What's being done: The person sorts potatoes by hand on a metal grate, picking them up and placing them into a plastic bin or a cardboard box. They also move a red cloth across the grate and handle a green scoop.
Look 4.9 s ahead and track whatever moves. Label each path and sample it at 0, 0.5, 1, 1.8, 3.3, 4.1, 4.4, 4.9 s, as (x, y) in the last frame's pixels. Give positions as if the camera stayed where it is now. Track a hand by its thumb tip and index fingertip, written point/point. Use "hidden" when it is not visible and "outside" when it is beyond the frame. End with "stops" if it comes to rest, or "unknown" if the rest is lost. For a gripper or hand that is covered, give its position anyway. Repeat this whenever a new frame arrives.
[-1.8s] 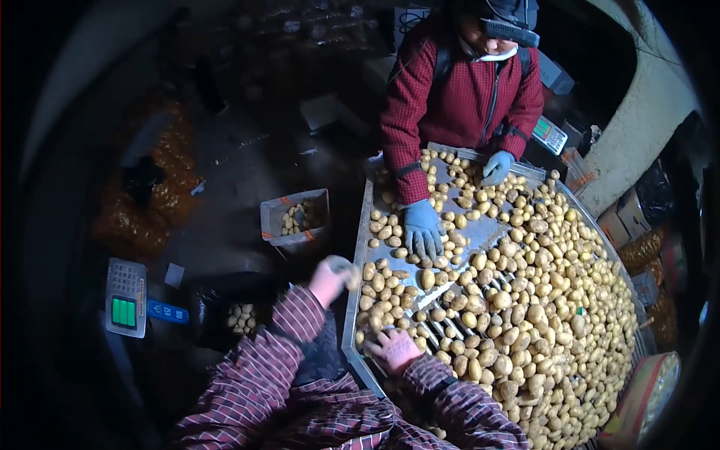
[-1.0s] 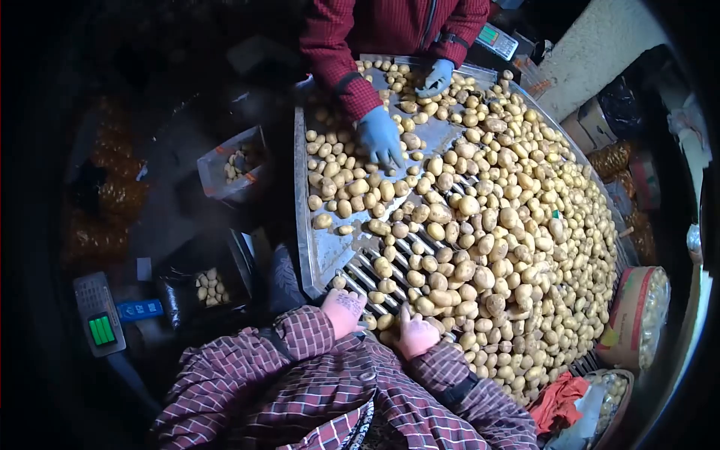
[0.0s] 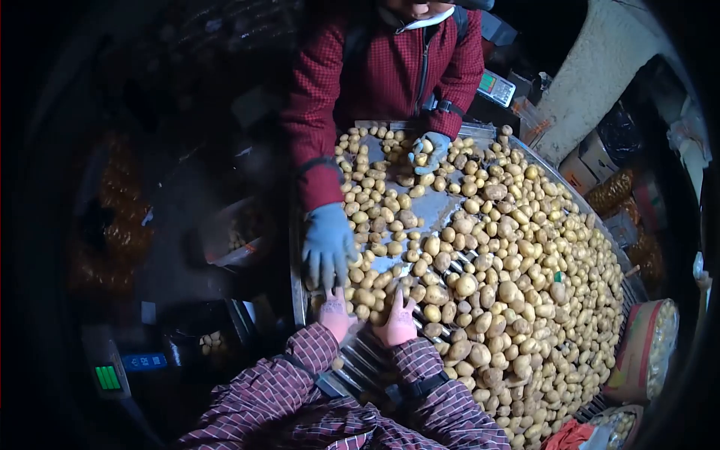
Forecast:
handful of small potatoes: hidden hidden hidden hidden (349, 362) (354, 353) (356, 352) (363, 348)
left hand: (359, 320)/(339, 279) (360, 249)/(344, 217) (379, 363)/(382, 335) (395, 411)/(418, 396) (347, 353)/(359, 349) (358, 361)/(361, 349) (358, 359)/(360, 347) (366, 349)/(384, 342)
right hand: (373, 324)/(401, 286) (433, 252)/(449, 222) (430, 389)/(453, 367) (417, 440)/(439, 410) (446, 306)/(460, 288) (423, 331)/(435, 304) (457, 330)/(465, 323) (430, 330)/(435, 319)

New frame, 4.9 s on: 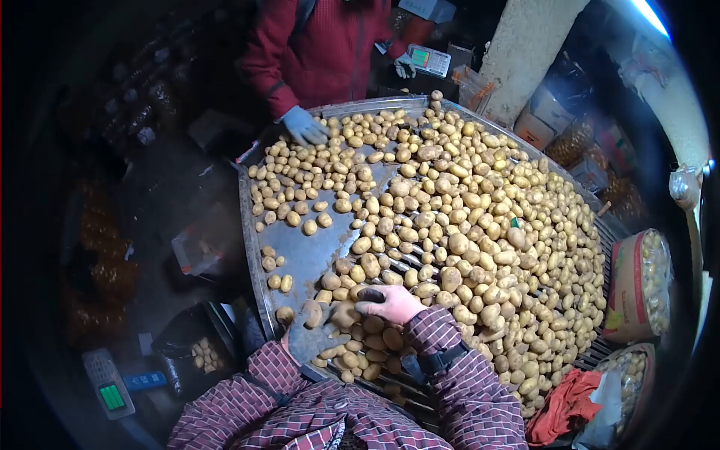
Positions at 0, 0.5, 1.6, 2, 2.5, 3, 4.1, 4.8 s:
handful of small potatoes: (314, 315) (335, 331) (174, 243) hidden hidden hidden hidden hidden
large yellow potato: hidden hidden (360, 327) (311, 339) (313, 367) (246, 340) hidden hidden
left hand: (315, 315)/(335, 308) (331, 328)/(348, 326) (199, 255)/(215, 254) (300, 345)/(312, 323) (313, 387)/(307, 354) (243, 344)/(242, 326) (336, 349)/(340, 330) (294, 345)/(293, 325)
right hand: (372, 287)/(379, 278) (411, 229)/(425, 225) (352, 337)/(354, 314) (326, 356)/(331, 309) (329, 349)/(324, 345) (362, 351)/(357, 341) (406, 326)/(412, 309) (387, 320)/(378, 308)

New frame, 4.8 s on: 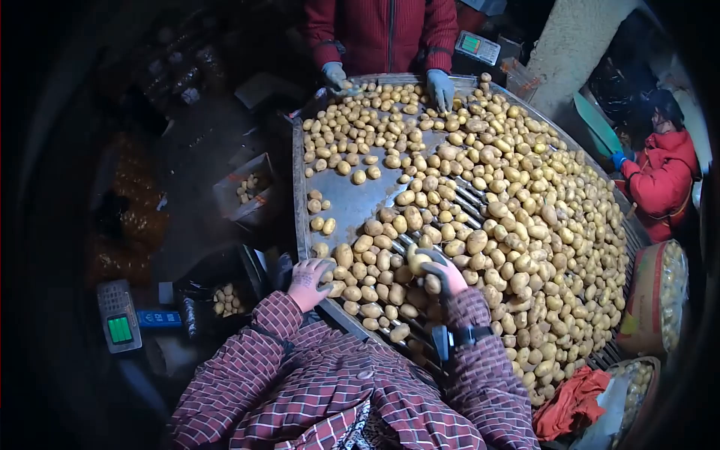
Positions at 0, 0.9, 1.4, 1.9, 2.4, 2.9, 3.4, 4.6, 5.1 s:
handful of potatoes: (423, 268) (417, 306) (401, 295) (383, 282) (215, 295) hidden hidden hidden hidden
pair of potatoes: hidden (339, 250) (294, 268) (202, 327) (216, 331) hidden hidden hidden hidden
left hand: (327, 285)/(330, 264) (351, 259)/(336, 240) (290, 271)/(294, 245) (196, 323)/(201, 315) (200, 324)/(209, 317) (341, 305)/(346, 285) (347, 291)/(359, 288) (222, 298)/(225, 291) (289, 260)/(296, 249)
right hand: (425, 266)/(417, 255) (410, 317)/(416, 296) (387, 310)/(395, 301) (380, 277)/(370, 265) (299, 256)/(296, 259) (463, 333)/(463, 325) (425, 338)/(438, 306) (280, 292)/(270, 274) (401, 293)/(397, 290)

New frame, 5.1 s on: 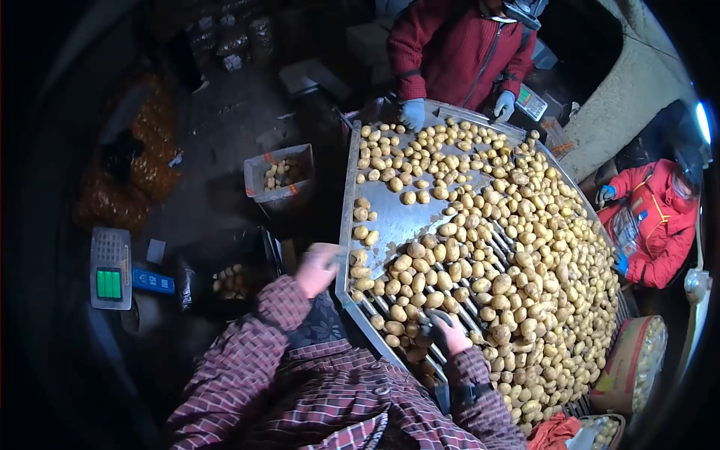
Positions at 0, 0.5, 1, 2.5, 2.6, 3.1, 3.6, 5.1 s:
oval yellow potato: hidden hidden hidden (442, 335) (460, 315) (449, 275) (369, 279) (442, 251)
handful of potatoes: hidden hidden hidden hidden hidden (363, 282) (225, 279) hidden
left hand: (332, 263)/(342, 254) (342, 220)/(330, 190) (419, 272)/(426, 250) (424, 308)/(434, 291) (423, 309)/(432, 294) (363, 278)/(372, 274) (208, 273)/(222, 264) (382, 285)/(387, 271)
right hand: (432, 318)/(426, 313) (438, 347)/(442, 337) (441, 340)/(441, 333) (435, 341)/(444, 321) (451, 320)/(462, 304) (448, 283)/(446, 266) (369, 264)/(354, 268) (451, 254)/(443, 243)

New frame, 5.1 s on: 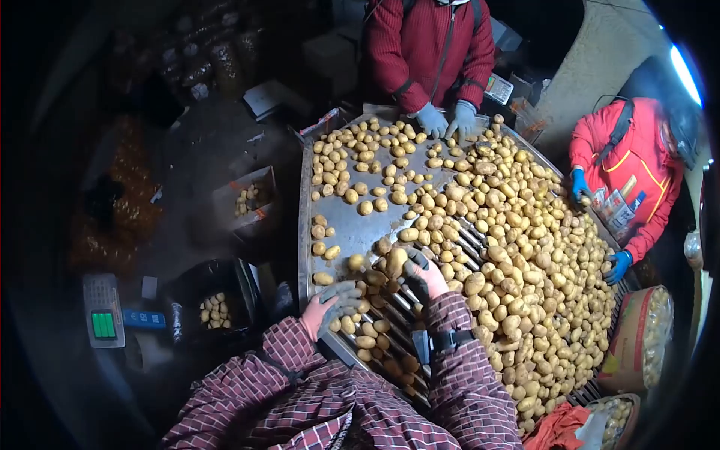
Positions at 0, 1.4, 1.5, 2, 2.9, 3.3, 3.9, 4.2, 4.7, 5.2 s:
oval yellow potato: (396, 261) (233, 295) hidden hidden hidden hidden hidden hidden hidden hidden
oval tan potato: hidden hidden hidden hidden (372, 358) (354, 355) (360, 344) (362, 345) (364, 344) (368, 343)
large pale potato: hidden hidden hidden hidden hidden hidden hidden hidden (488, 348) (498, 372)
left hand: (342, 301)/(347, 286) (217, 280)/(229, 280) (205, 289)/(219, 291) (319, 294)/(315, 277) (381, 345)/(392, 343) (372, 347)/(386, 330) (375, 334)/(388, 329) (376, 343)/(390, 332) (378, 348)/(389, 339) (386, 340)/(395, 336)
right hand: (404, 263)/(398, 252) (378, 320)/(377, 312) (398, 300)/(399, 289) (452, 272)/(462, 266) (419, 341)/(420, 328) (400, 339)/(409, 324) (430, 358)/(442, 336) (498, 328)/(519, 317) (495, 354)/(491, 337) (502, 359)/(501, 351)

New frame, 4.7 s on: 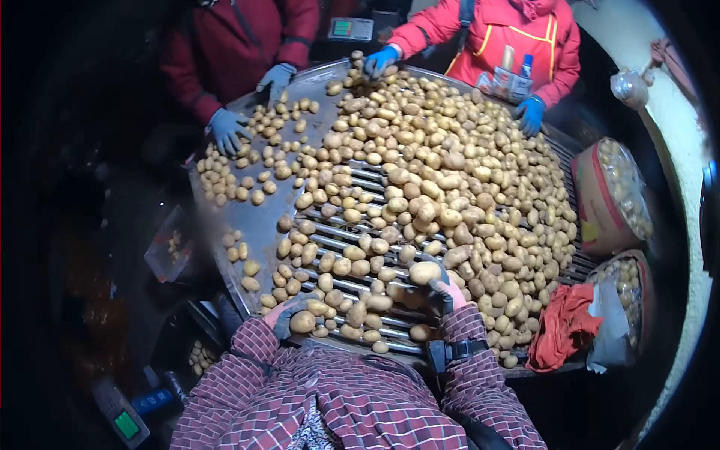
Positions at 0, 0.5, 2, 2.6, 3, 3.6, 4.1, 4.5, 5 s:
large pale potato: (424, 272) (453, 291) hidden hidden hidden hidden hidden hidden hidden
pair of potatoes: hidden hidden hidden hidden hidden (325, 289) (243, 309) (181, 327) hidden
left hand: (316, 320)/(325, 307) (315, 309)/(325, 302) (176, 342)/(178, 338) (302, 304)/(300, 283) (286, 302)/(282, 280) (319, 295)/(328, 276) (224, 294)/(258, 299) (163, 324)/(180, 312) (160, 348)/(162, 345)
right hand: (432, 276)/(423, 260) (448, 277)/(445, 269) (306, 287)/(309, 268) (366, 299)/(365, 281) (327, 272)/(323, 263) (381, 264)/(378, 257) (308, 267)/(294, 246) (311, 260)/(313, 235) (305, 304)/(307, 285)

